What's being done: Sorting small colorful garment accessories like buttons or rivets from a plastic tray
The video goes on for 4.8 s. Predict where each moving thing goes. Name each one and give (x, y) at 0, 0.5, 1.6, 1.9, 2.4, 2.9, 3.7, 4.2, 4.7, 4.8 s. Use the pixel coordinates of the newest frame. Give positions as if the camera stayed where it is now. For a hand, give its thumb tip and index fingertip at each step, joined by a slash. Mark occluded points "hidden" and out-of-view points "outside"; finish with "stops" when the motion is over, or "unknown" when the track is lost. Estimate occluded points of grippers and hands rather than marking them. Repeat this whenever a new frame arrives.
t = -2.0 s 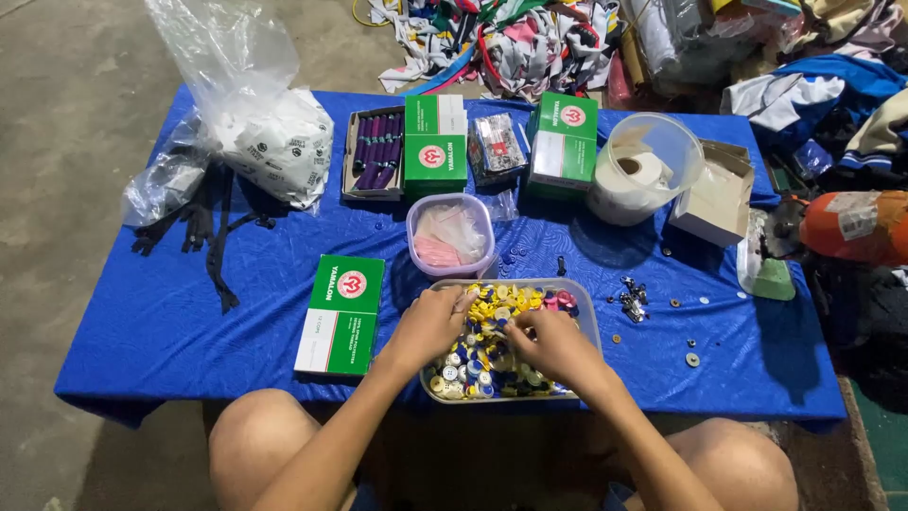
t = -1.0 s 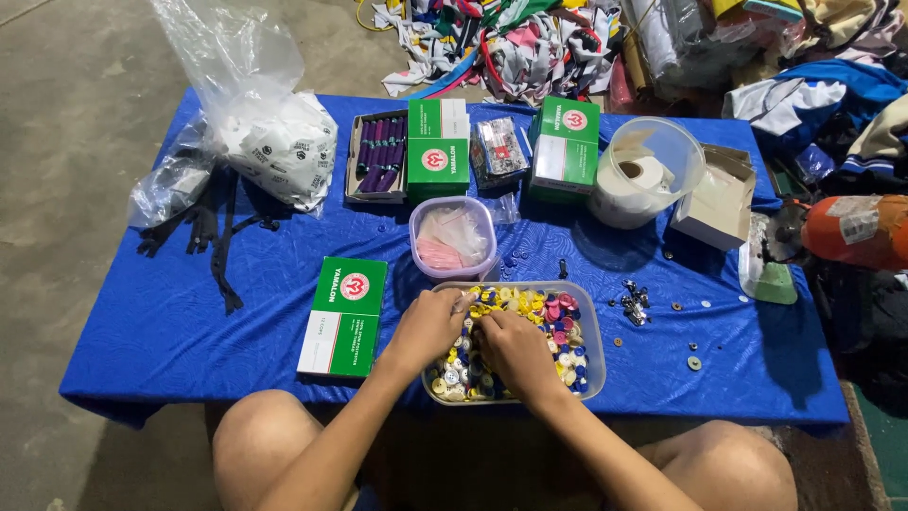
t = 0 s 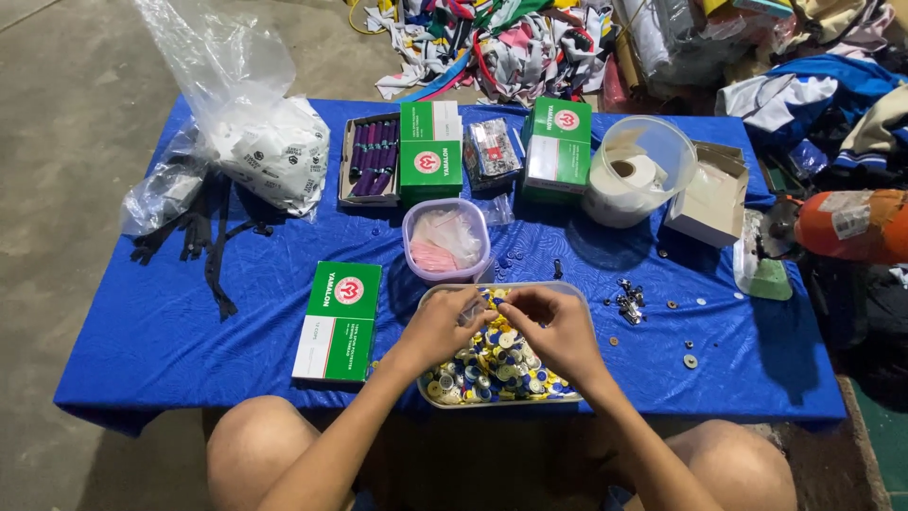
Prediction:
small clear plastic zip bag: (472, 308) (476, 320) (464, 307) (461, 313) (470, 309) (472, 309) (474, 320) (473, 314) (472, 334) (470, 342)
left hand: (490, 314)/(482, 314) (499, 330)/(498, 317) (485, 307)/(482, 306) (473, 318)/(474, 313) (476, 315)/(481, 297) (472, 313)/(477, 303) (484, 317)/(487, 308) (487, 316)/(490, 307) (484, 331)/(489, 326) (482, 341)/(485, 334)
right hand: (497, 310)/(502, 299) (496, 319)/(485, 308) (510, 348)/(496, 338) (502, 342)/(496, 335) (494, 343)/(484, 326) (477, 337)/(477, 336) (494, 322)/(495, 317) (495, 316)/(490, 309) (496, 331)/(491, 324) (497, 341)/(493, 336)

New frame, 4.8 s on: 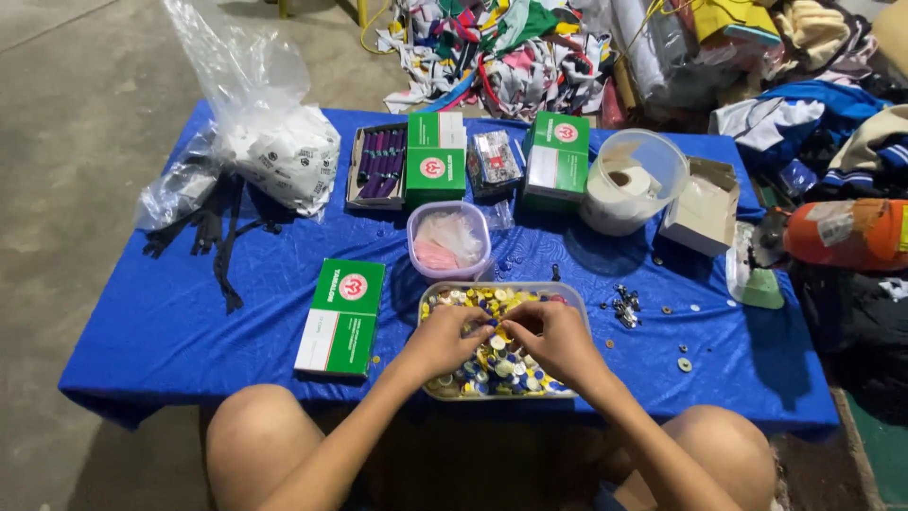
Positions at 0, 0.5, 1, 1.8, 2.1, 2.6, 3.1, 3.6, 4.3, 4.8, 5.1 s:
small clear plastic zip bag: (477, 328) (480, 341) (495, 339) (488, 328) (478, 322) (487, 324) (490, 333) (489, 334) (470, 346) (479, 346) (476, 335)
left hand: (488, 327)/(491, 322) (492, 332)/(488, 326) (500, 341)/(500, 327) (503, 336)/(508, 326) (495, 331)/(496, 315) (508, 334)/(507, 313) (504, 343)/(510, 323) (502, 336)/(503, 326) (476, 354)/(473, 345) (487, 347)/(488, 339) (492, 338)/(494, 327)
right hand: (503, 325)/(498, 322) (518, 336)/(513, 329) (511, 336)/(505, 323) (515, 325)/(511, 305) (512, 332)/(506, 314) (511, 332)/(502, 317) (501, 347)/(493, 328) (493, 331)/(497, 312) (504, 376)/(499, 359) (493, 358)/(494, 343) (502, 342)/(503, 330)

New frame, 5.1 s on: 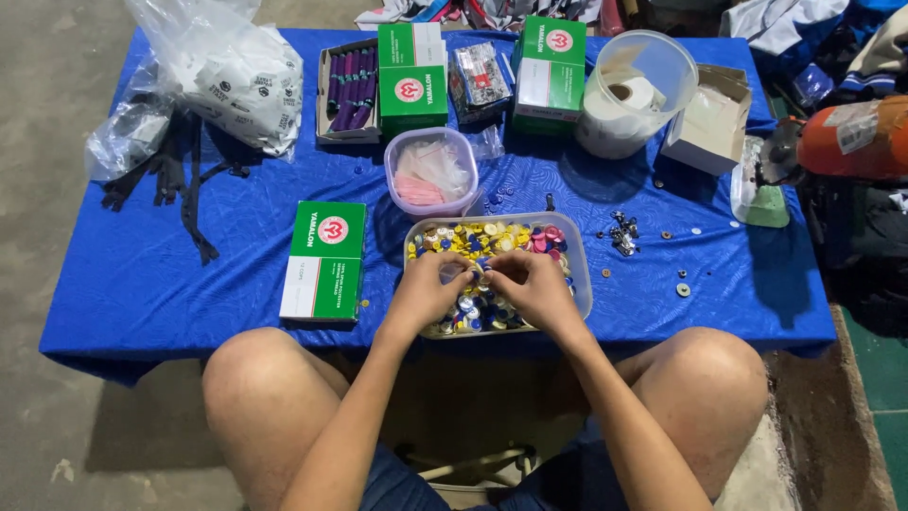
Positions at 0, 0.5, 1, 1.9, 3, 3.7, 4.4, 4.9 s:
left hand: (473, 274)/(475, 264) (471, 256)/(476, 248) (475, 262)/(479, 249) (477, 260)/(481, 246) (480, 252)/(476, 246) (483, 280)/(488, 252) (476, 295)/(494, 263) (474, 286)/(478, 255)
right hand: (484, 278)/(485, 265) (497, 261)/(490, 248) (495, 263)/(486, 248) (489, 262)/(483, 244) (483, 258)/(485, 246) (475, 270)/(467, 257) (467, 283)/(464, 279) (485, 264)/(477, 254)

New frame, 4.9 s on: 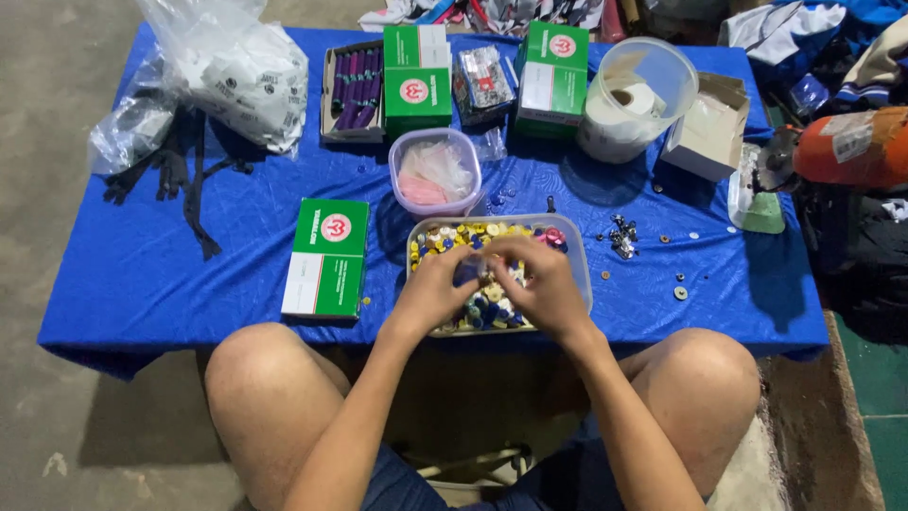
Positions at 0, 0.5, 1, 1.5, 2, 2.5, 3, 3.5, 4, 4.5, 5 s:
small clear plastic zip bag: (471, 268) (461, 267) (466, 267) (458, 259) (460, 252) (459, 254) (464, 252) (463, 255) (460, 253) (469, 260) (467, 253)
left hand: (475, 285)/(479, 254) (468, 271)/(463, 262) (468, 271)/(467, 256) (458, 263)/(458, 244) (456, 263)/(467, 241) (465, 256)/(475, 241) (480, 254)/(480, 241) (483, 251)/(479, 242) (480, 245)/(478, 236) (469, 273)/(482, 254) (479, 260)/(484, 251)
right hand: (487, 262)/(480, 252) (485, 272)/(482, 260) (495, 258)/(491, 253) (503, 257)/(499, 252) (496, 257)/(490, 246) (472, 262)/(467, 245) (490, 252)/(481, 240) (488, 250)/(484, 241) (494, 239)/(491, 233) (479, 261)/(468, 240) (490, 250)/(481, 232)

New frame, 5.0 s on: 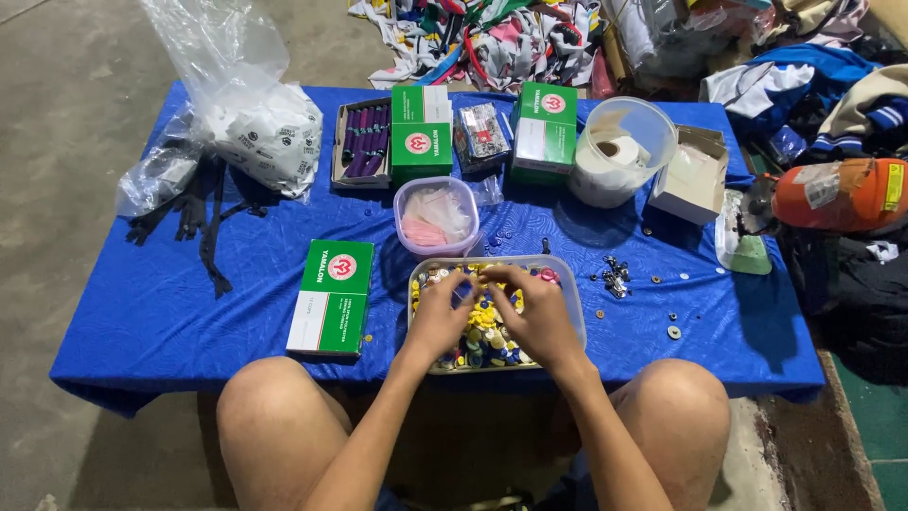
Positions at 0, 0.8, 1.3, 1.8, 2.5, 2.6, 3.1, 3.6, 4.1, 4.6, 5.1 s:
small clear plastic zip bag: (465, 291) (464, 293) (466, 291) (459, 290) (458, 288) (458, 288) (469, 293) (472, 298) (465, 293) (479, 284) (476, 275)
left hand: (477, 298)/(482, 289) (470, 296)/(472, 281) (483, 296)/(481, 284) (479, 292)/(478, 279) (483, 290)/(482, 277) (482, 289)/(481, 275) (481, 293)/(487, 280) (490, 304)/(486, 297) (488, 300)/(487, 287) (512, 300)/(501, 283) (490, 270)/(495, 275)
right hand: (487, 288)/(478, 271) (505, 304)/(500, 301) (494, 306)/(485, 294) (484, 300)/(482, 287) (483, 293)/(489, 272) (482, 295)/(489, 273) (489, 291)/(496, 261) (479, 295)/(479, 278) (466, 288)/(462, 267) (494, 285)/(502, 263) (505, 266)/(505, 259)

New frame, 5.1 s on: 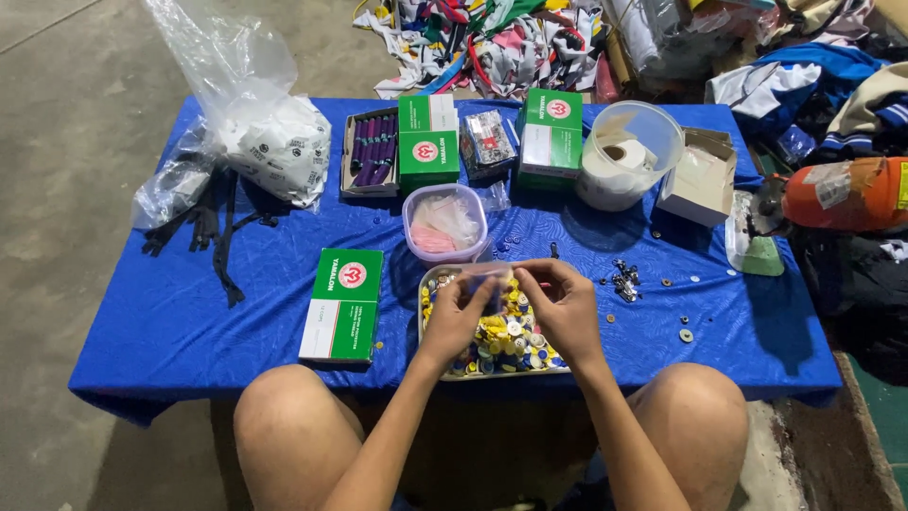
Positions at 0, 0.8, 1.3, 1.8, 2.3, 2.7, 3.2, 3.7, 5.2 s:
small clear plastic zip bag: (485, 281) (446, 278) (467, 306) (467, 291) (456, 282) (458, 282) (462, 288) (469, 291) (480, 306)
left hand: (499, 276)/(505, 280) (459, 261)/(468, 270) (475, 309)/(472, 308) (472, 290)/(478, 297) (466, 272)/(475, 282) (466, 271)/(476, 282) (467, 287)/(473, 295) (493, 298)/(487, 291) (507, 314)/(499, 306)
right hand: (515, 272)/(514, 264) (511, 319)/(510, 314) (504, 325)/(500, 335) (512, 320)/(496, 310) (498, 323)/(485, 303) (486, 345)/(482, 331) (481, 330)/(477, 321) (490, 307)/(492, 288) (492, 305)/(482, 295)

